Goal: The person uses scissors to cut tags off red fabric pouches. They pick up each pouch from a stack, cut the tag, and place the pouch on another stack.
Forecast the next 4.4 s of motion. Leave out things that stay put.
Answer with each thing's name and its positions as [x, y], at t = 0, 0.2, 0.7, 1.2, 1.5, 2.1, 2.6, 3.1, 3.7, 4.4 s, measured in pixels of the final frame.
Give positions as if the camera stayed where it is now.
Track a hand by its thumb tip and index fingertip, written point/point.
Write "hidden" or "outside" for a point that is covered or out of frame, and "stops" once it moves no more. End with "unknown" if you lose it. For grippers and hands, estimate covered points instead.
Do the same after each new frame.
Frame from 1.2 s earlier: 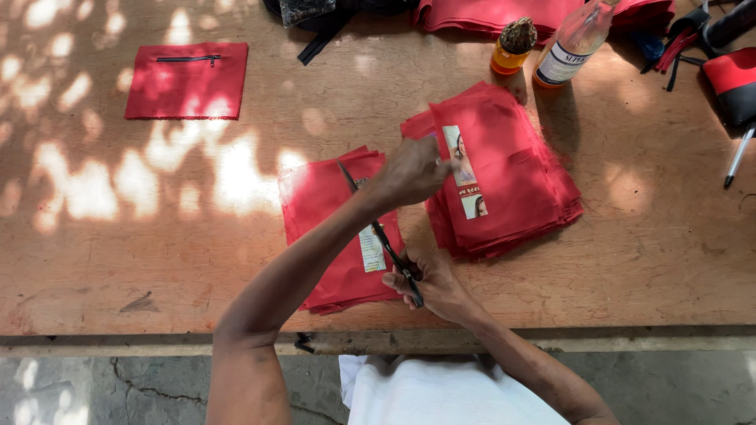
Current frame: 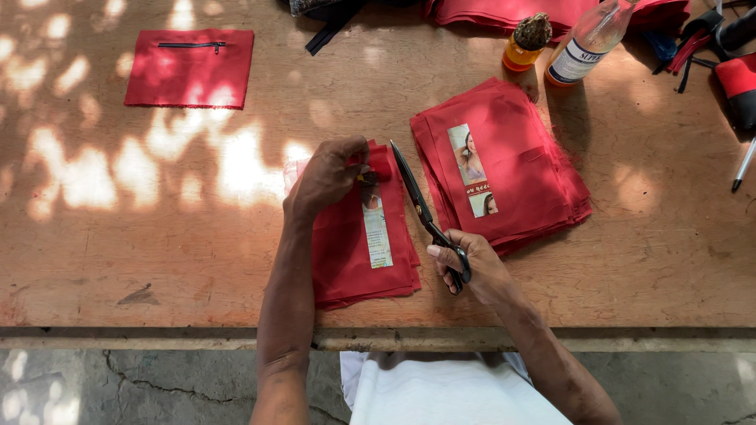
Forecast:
black tailor scissors: [426, 218] [422, 222] [420, 226] [421, 227] [447, 203] [429, 217] [429, 217] [434, 215] [438, 218] [447, 206]
red fabric pouch piece with paper tag: [357, 227] [356, 227] [346, 220] [338, 222] [342, 184] [349, 185] [352, 174] [355, 169] [362, 160] [363, 156]
left hand: [365, 168]/[361, 166] [345, 174]/[361, 175] [313, 185]/[321, 180] [335, 167]/[331, 146] [352, 145]/[353, 124] [356, 142]/[362, 112] [357, 145]/[359, 136] [364, 143]/[368, 115] [370, 142]/[378, 116] [368, 141]/[383, 114]
right hand: [428, 247]/[437, 256] [430, 251]/[435, 257] [432, 251]/[435, 261] [427, 256]/[437, 264] [462, 257]/[459, 256] [451, 270]/[454, 266] [451, 270]/[454, 266] [457, 272]/[463, 265] [463, 276]/[470, 265] [475, 266]/[484, 251]

